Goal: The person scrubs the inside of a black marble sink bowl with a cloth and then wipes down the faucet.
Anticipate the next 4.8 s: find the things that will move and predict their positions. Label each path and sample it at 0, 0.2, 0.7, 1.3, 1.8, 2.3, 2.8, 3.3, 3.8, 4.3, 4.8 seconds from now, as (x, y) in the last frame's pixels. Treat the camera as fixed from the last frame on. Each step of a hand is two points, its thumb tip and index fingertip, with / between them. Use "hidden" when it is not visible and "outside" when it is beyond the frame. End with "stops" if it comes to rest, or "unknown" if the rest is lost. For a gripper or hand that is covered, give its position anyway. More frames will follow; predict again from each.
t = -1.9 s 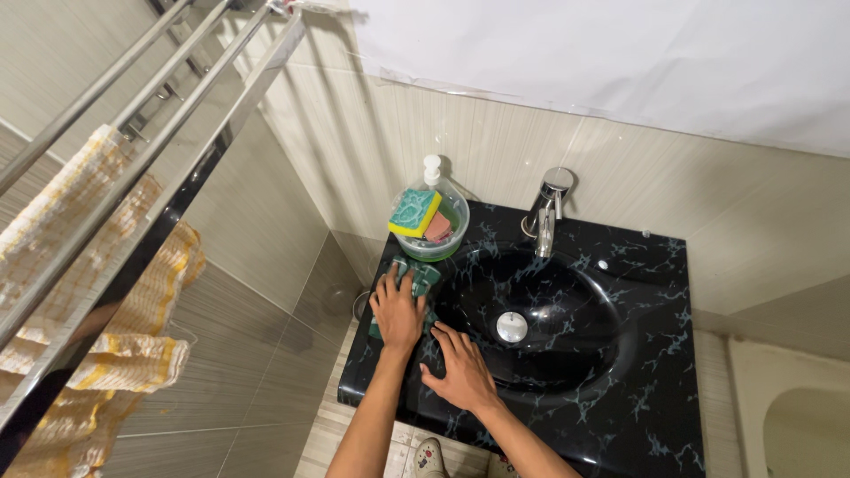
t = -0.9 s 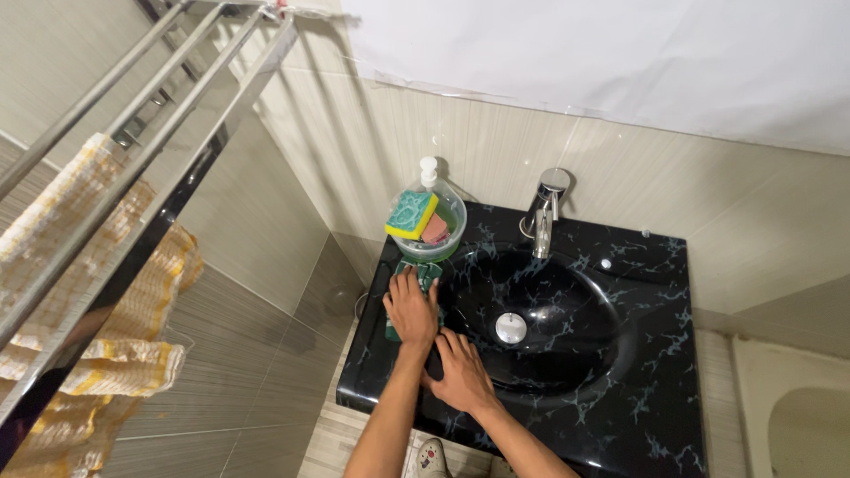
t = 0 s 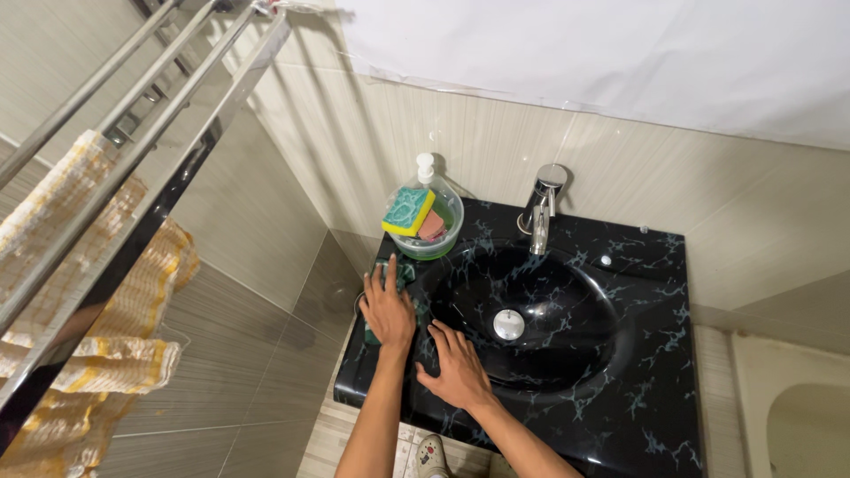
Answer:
green patterned cloth: (392, 300) (402, 300) (406, 309) (399, 317) (390, 316) (384, 311) (394, 300) (397, 304) (390, 307) (380, 315) (382, 325)
left hand: (403, 292)/(392, 258) (414, 300)/(411, 271) (421, 309)/(420, 281) (415, 314)/(413, 286) (407, 312)/(401, 283) (398, 305)/(391, 278) (407, 301)/(403, 272) (409, 302)/(401, 272) (401, 303)/(390, 275) (395, 307)/(379, 283) (401, 322)/(393, 296)

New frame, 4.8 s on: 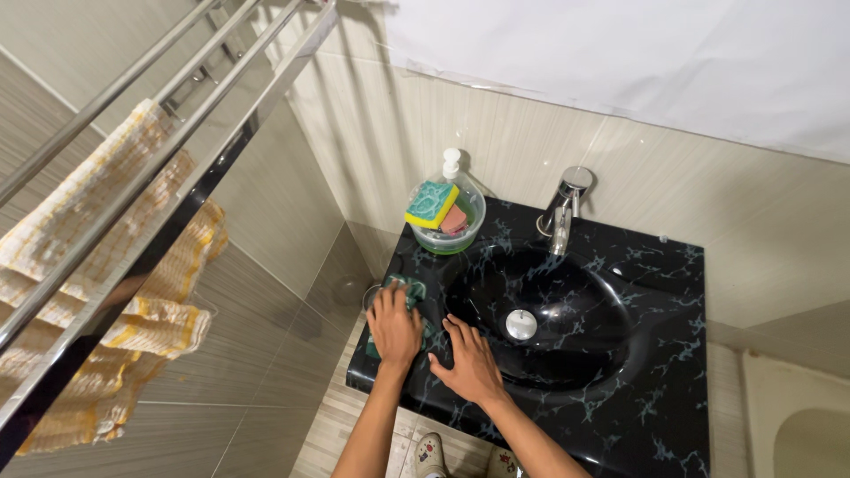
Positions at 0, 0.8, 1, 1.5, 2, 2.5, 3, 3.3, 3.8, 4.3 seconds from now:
left hand: (417, 312)/(411, 286) (409, 304)/(397, 282) (415, 307)/(406, 279) (414, 306)/(402, 277) (418, 309)/(409, 282) (412, 309)/(402, 283) (408, 306)/(400, 276) (408, 298)/(399, 269) (409, 308)/(399, 279) (407, 316)/(400, 285)

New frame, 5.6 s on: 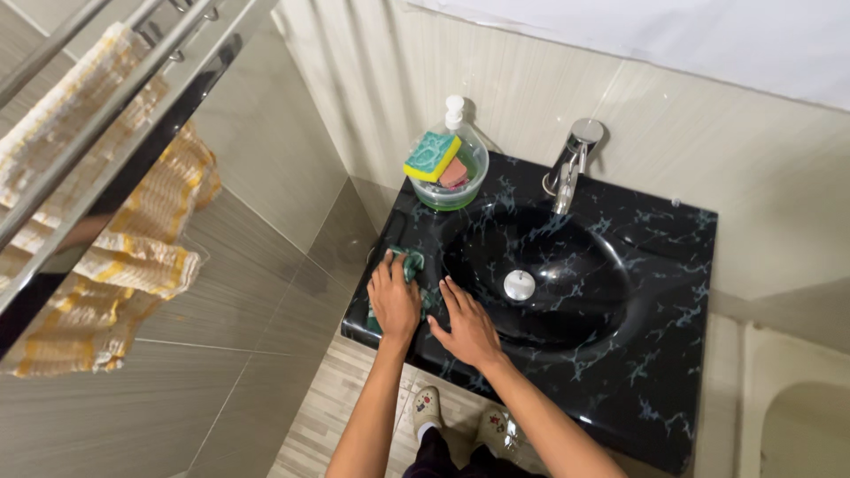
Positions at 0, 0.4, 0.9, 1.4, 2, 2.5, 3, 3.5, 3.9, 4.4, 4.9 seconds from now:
green patterned cloth: (398, 285) (395, 285) (386, 286) (382, 285) (395, 272) (396, 270) (392, 282) (395, 293) (397, 303) (398, 305) (392, 307)
left hand: (409, 280)/(399, 253) (404, 276)/(394, 251) (397, 279)/(385, 252) (396, 278)/(388, 250) (408, 268)/(401, 238) (411, 265)/(405, 236) (409, 280)/(408, 251) (408, 288)/(408, 259) (411, 301)/(404, 268) (414, 302)/(408, 271) (408, 305)/(399, 272)

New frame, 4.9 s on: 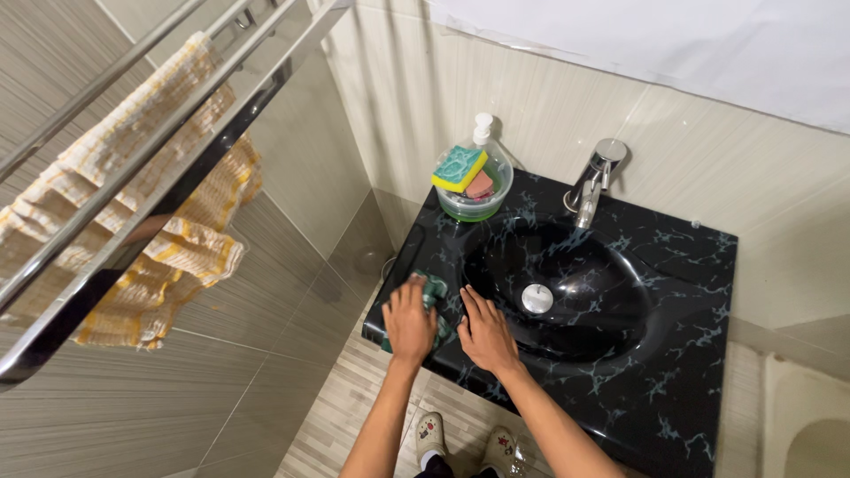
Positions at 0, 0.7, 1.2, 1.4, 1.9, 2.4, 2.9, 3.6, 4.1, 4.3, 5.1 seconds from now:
green patterned cloth: (417, 312) (400, 299) (394, 299) (403, 310) (399, 310) (403, 312) (414, 308) (425, 314) (429, 317) (428, 302) (433, 328)
left hand: (433, 311)/(426, 279) (414, 290)/(399, 263) (407, 291)/(393, 263) (416, 306)/(405, 274) (416, 309)/(407, 276) (417, 310)/(409, 277) (428, 307)/(420, 273) (440, 312)/(436, 279) (442, 314)/(442, 282) (440, 299)/(431, 269) (449, 326)/(448, 294)
right hand: (464, 320)/(466, 289) (463, 320)/(465, 289) (462, 321)/(464, 289) (462, 320)/(464, 289) (461, 322)/(464, 291) (460, 324)/(465, 295) (461, 331)/(469, 298) (464, 332)/(476, 304) stops

